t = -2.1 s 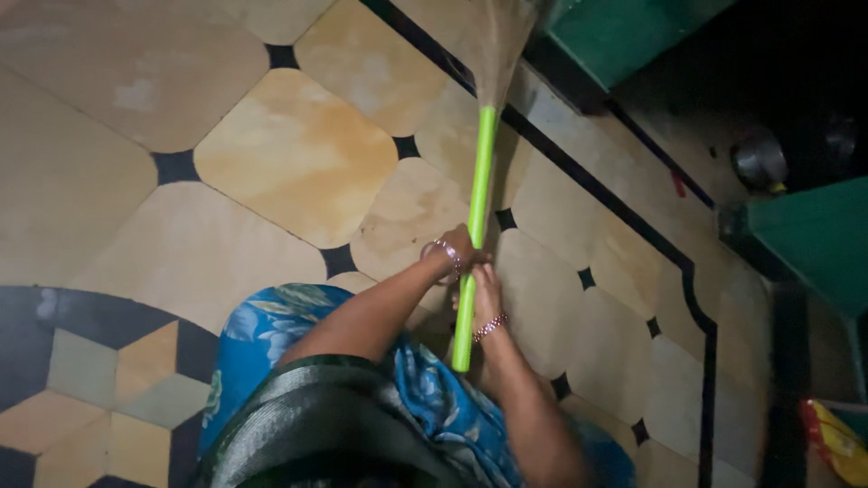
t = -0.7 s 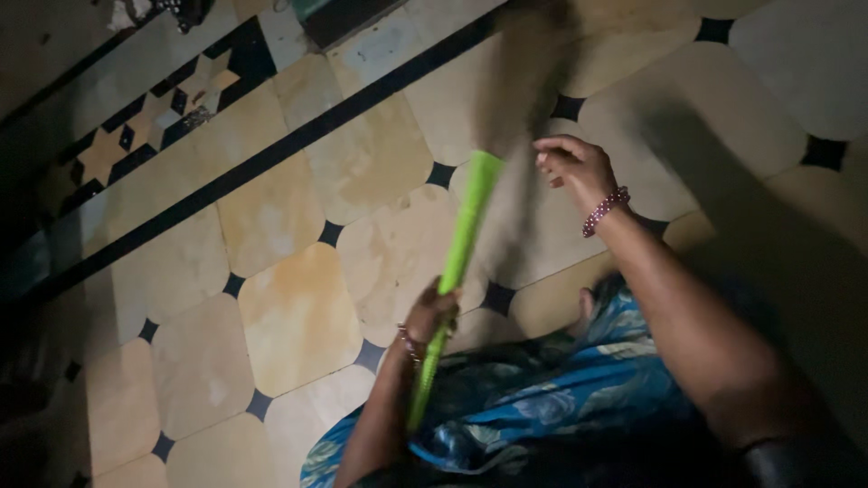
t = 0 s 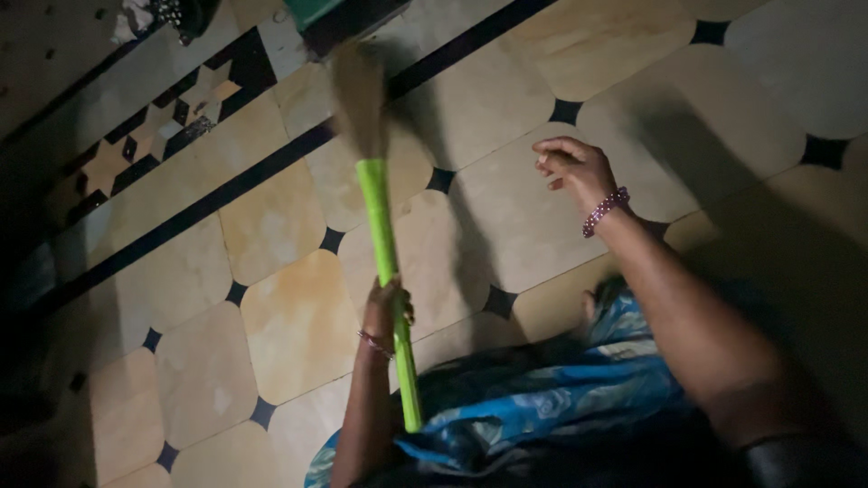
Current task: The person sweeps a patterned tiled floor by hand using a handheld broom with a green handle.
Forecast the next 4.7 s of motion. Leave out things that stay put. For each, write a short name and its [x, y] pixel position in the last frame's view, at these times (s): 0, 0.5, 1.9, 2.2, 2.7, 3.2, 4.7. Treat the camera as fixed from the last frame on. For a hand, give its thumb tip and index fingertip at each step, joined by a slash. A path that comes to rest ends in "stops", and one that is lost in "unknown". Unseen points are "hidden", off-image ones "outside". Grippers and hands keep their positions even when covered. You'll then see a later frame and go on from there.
grass broom with green handle: [372, 169] [511, 184] [328, 268] [418, 190] [595, 151] [644, 86] [797, 227]
left hand: [396, 278]/[395, 281] [476, 301]/[474, 296] [357, 353]/[367, 351] [415, 325]/[419, 317] [521, 253]/[529, 259] [553, 218]/[556, 202] [639, 233]/[636, 211]
right hand: [545, 158]/[537, 150] [548, 157]/[542, 150] [543, 160]/[537, 152] [562, 136]/[559, 128] [567, 135]/[558, 125] [600, 121]/[590, 110] [599, 122]/[586, 111]

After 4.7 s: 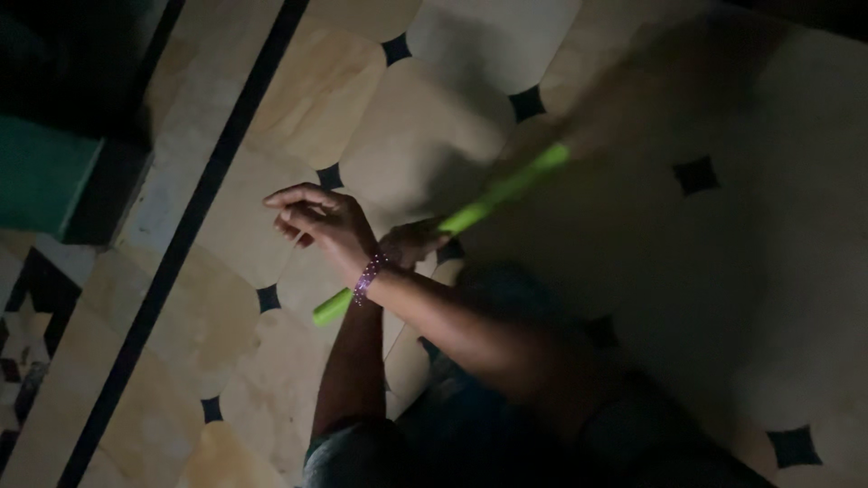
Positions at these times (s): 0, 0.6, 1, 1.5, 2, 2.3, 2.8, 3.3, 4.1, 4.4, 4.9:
grass broom with green handle: [556, 156] [646, 145] [703, 79] [337, 32] outside [292, 58] [130, 137] [178, 64] [179, 135] [203, 199] [186, 222]
left hand: [449, 232]/[442, 211] [457, 212]/[453, 195] [450, 165]/[443, 158] [351, 147]/[348, 155] [353, 154]/[353, 163] [317, 145]/[324, 161] [229, 247]/[253, 247] [297, 239]/[290, 217] [307, 349]/[301, 335] [269, 361]/[262, 349] [233, 433]/[228, 414]
right hand: [287, 210]/[272, 207] [279, 202]/[263, 199] [335, 148]/[318, 144] [319, 164]/[305, 158] [304, 175]/[290, 172] [298, 190]/[288, 189] [309, 264]/[296, 240] [327, 211]/[328, 180] [315, 177]/[321, 170] [344, 243]/[345, 228] [352, 263]/[350, 246]

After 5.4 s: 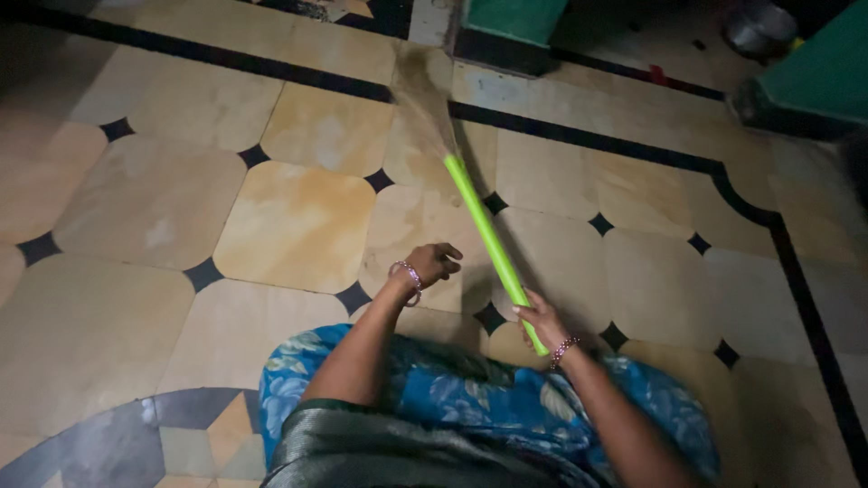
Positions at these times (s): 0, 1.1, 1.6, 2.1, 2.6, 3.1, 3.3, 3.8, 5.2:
grass broom with green handle: [453, 163] [426, 146] [537, 157] [471, 167] [550, 170] [453, 153] [447, 128] [607, 281] [487, 170]
left hand: [457, 269]/[460, 259] [482, 272]/[465, 265] [473, 277]/[471, 261] [448, 252]/[439, 260] [502, 274]/[496, 280] [446, 244]/[440, 252] [447, 235]/[442, 245] [544, 345]/[534, 347] [471, 262]/[469, 268]
right hand: [515, 309]/[521, 289] [478, 317]/[481, 295] [510, 289]/[508, 276] [500, 299]/[497, 286] [494, 308]/[487, 300] [494, 302]/[492, 293] [512, 279]/[511, 267] [607, 262]/[607, 254] [594, 268]/[591, 258]

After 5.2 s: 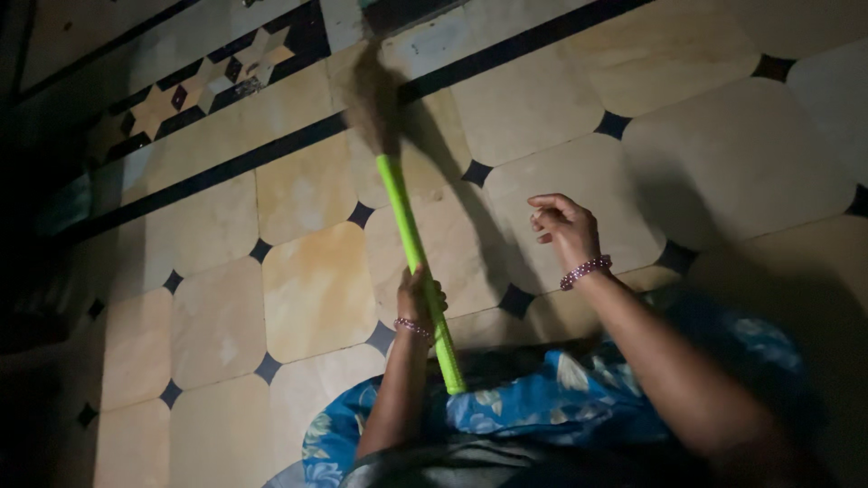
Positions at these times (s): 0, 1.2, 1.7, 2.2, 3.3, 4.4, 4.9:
grass broom with green handle: [388, 163] [318, 145] [358, 141] [469, 246] [373, 199] [318, 247] [310, 276]
left hand: [420, 265]/[424, 267] [433, 246]/[416, 237] [446, 237]/[416, 218] [415, 229]/[402, 212] [376, 232]/[360, 218] [239, 309]/[227, 299] [223, 339]/[215, 331]
right hand: [540, 214]/[533, 204] [474, 247]/[468, 243] [447, 197]/[441, 166] [518, 245]/[524, 221] [443, 197]/[467, 174] [398, 249]/[407, 221] [375, 277]/[389, 256]

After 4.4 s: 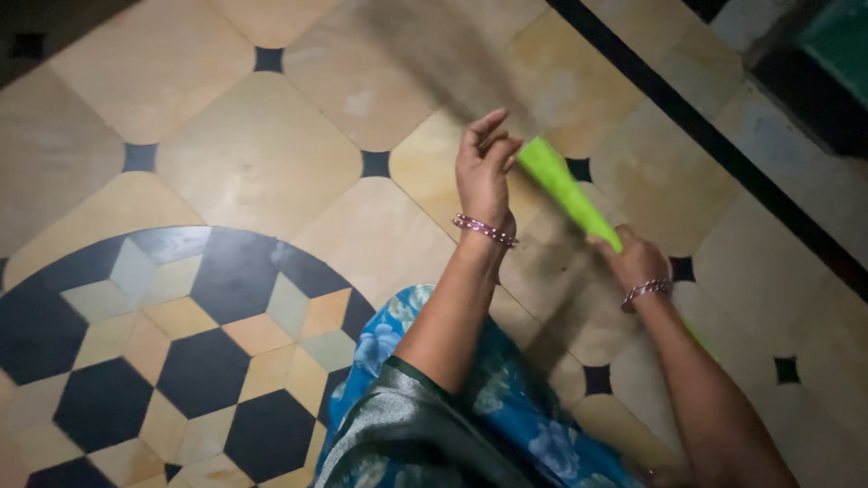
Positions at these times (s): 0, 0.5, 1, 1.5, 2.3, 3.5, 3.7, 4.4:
grass broom with green handle: [534, 152] [494, 158] [353, 171] [474, 50] [616, 142] [600, 247] [616, 259] [619, 292]
left hand: [507, 140]/[501, 116] [449, 134]/[443, 115] [440, 122]/[434, 106] [442, 121]/[434, 103] [573, 167]/[575, 149] [605, 193]/[611, 180] [606, 196]/[613, 183] [606, 203]/[614, 192]
right hand: [590, 241]/[615, 231] [541, 231]/[562, 229] [462, 221]/[470, 210] [503, 128]/[526, 138] [624, 229]/[645, 232] [654, 332]/[668, 319] [669, 341]/[684, 328] [674, 374]/[691, 366]

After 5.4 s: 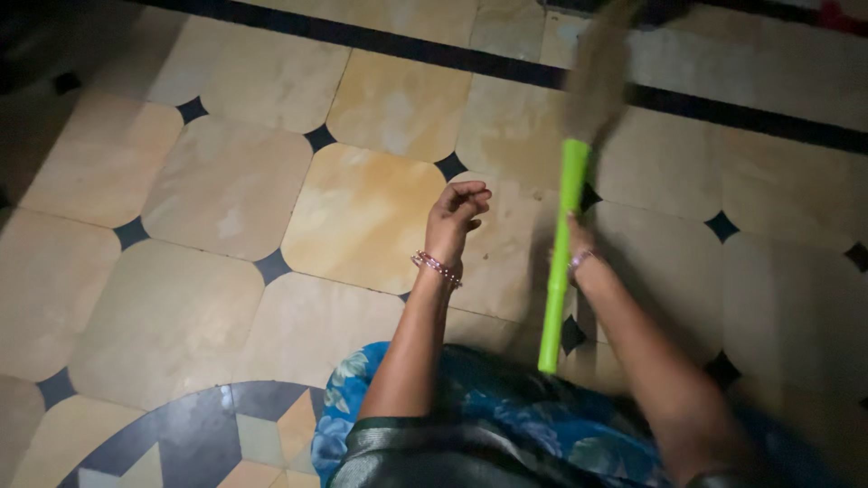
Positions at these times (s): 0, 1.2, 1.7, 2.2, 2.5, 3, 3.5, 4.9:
grass broom with green handle: [575, 149] [635, 180] [574, 244] [654, 283] [542, 264] [687, 235] [541, 184] [494, 170]
left hand: [475, 201]/[479, 188] [468, 243]/[471, 233] [477, 263]/[480, 250] [479, 267]/[482, 255] [480, 268]/[483, 256] [483, 269]/[489, 255] [487, 265]/[493, 247] [492, 251]/[494, 239]
right hand: [569, 209]/[557, 232] [609, 259]/[594, 271] [551, 298]/[542, 305] [609, 326]/[606, 325] [534, 330]/[525, 334] [627, 279]/[630, 278] [552, 261]/[556, 240] [510, 253]/[519, 230]

